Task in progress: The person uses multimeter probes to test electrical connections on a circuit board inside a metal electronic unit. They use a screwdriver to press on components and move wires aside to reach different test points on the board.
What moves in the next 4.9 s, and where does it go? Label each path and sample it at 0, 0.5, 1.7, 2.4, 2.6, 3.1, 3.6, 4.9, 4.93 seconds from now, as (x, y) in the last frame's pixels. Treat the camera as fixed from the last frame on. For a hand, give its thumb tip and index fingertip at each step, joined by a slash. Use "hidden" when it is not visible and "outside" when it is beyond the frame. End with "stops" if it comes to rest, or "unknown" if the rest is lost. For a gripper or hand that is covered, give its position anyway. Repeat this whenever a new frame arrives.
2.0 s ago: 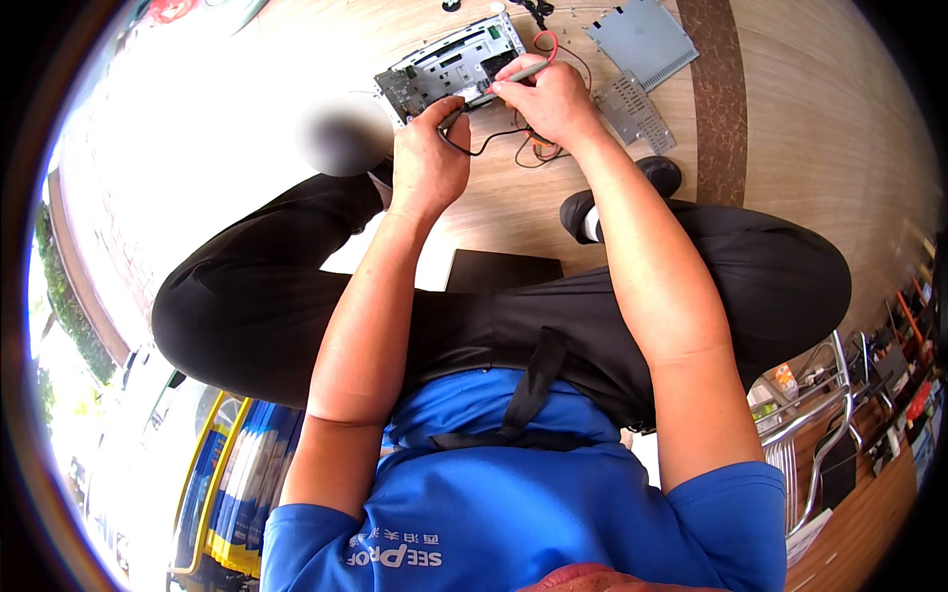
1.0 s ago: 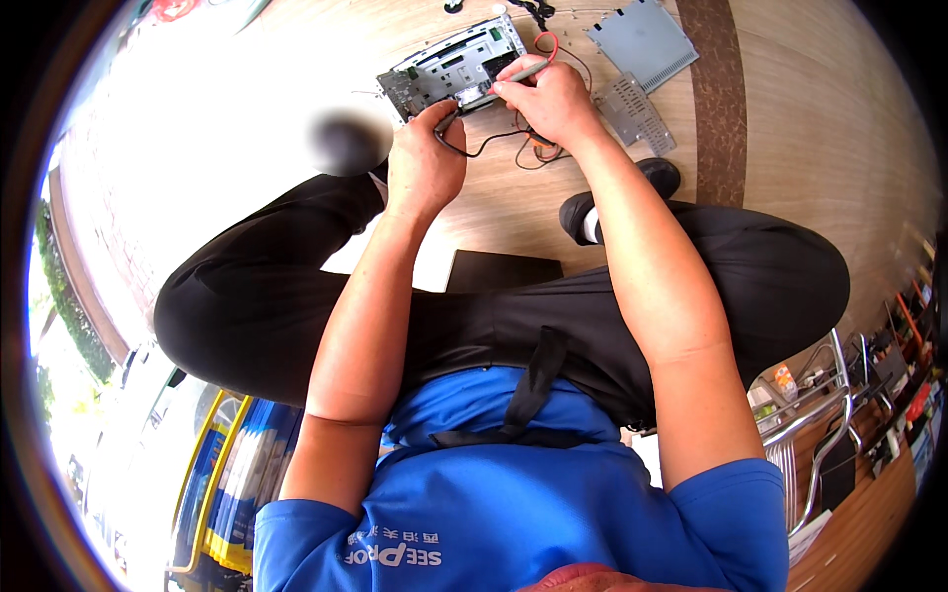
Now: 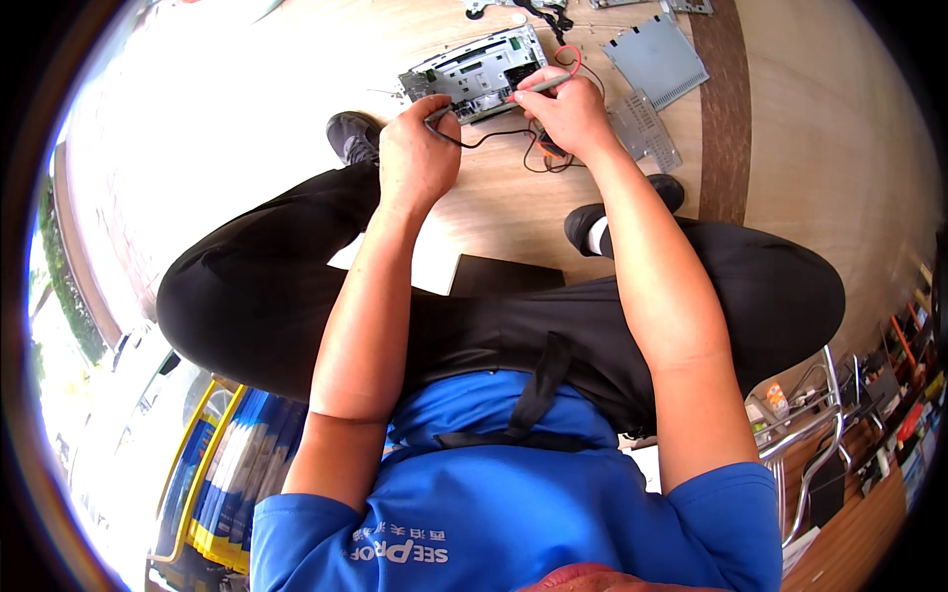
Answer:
black-tipped gray multimeter probe: (438, 114) (424, 91) (434, 120) (441, 120) (442, 120) stops
left hand: (448, 113)/(446, 100) (433, 94)/(429, 73) (448, 124)/(447, 112) (450, 127)/(451, 116) (452, 124)/(452, 115) (453, 127)/(454, 116) (455, 124)/(456, 113) stops

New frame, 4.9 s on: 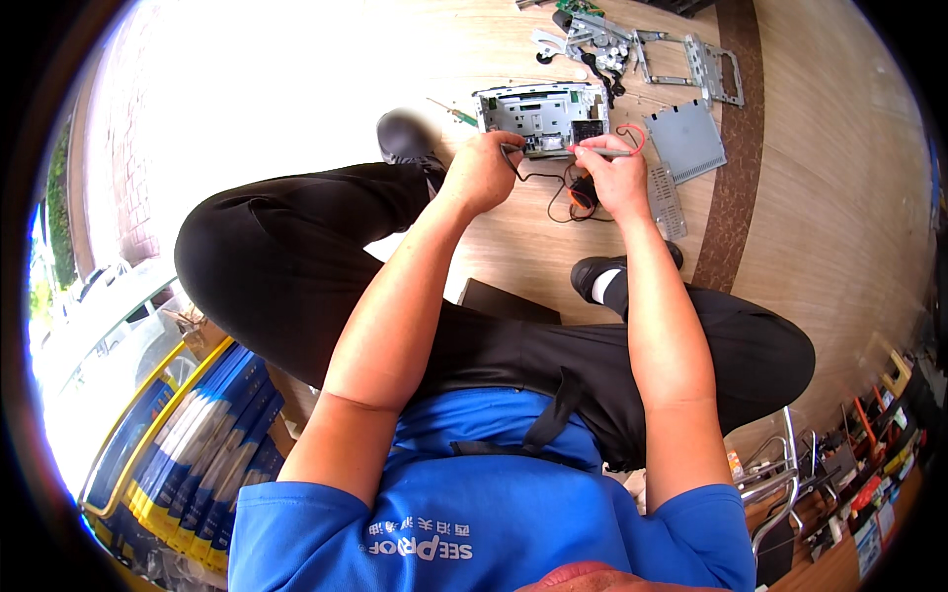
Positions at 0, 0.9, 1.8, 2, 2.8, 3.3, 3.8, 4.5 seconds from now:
black-tipped gray multimeter probe: (511, 148) (515, 149) (515, 150) (515, 149) (513, 132) (511, 121) (510, 119) hidden
left hand: (519, 155)/(520, 144) (523, 156)/(523, 145) (521, 156)/(524, 145) (521, 155)/(523, 145) (521, 136)/(518, 125) (517, 128)/(524, 116) (506, 127)/(523, 115) (500, 226)/(505, 225)

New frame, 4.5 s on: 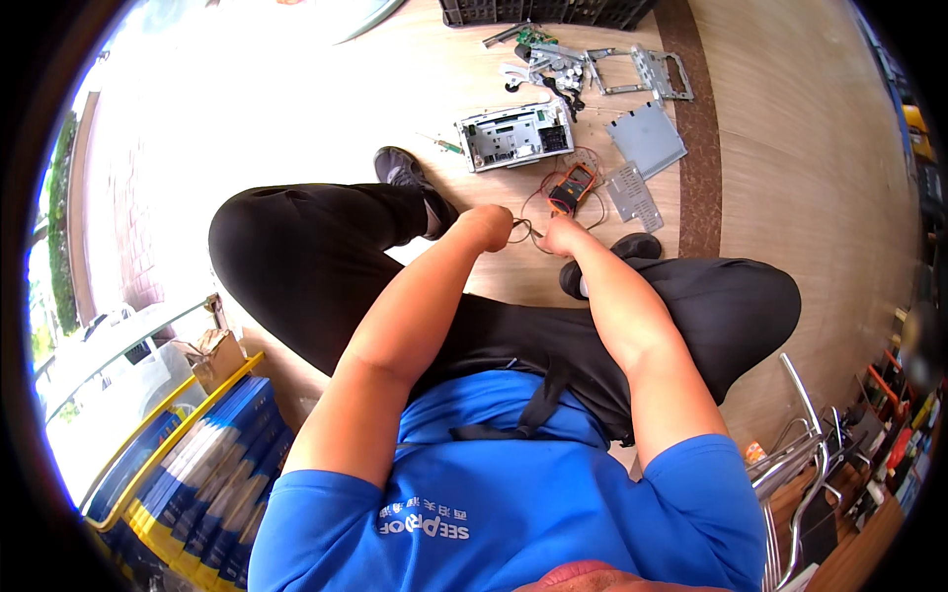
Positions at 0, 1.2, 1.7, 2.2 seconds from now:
left hand: (493, 236)/(498, 236) (586, 255)/(589, 249) (638, 196)/(642, 192) (662, 182)/(666, 174)
right hand: (542, 243)/(553, 243) (631, 434)/(628, 420) (670, 406)/(664, 383) (673, 482)/(671, 470)

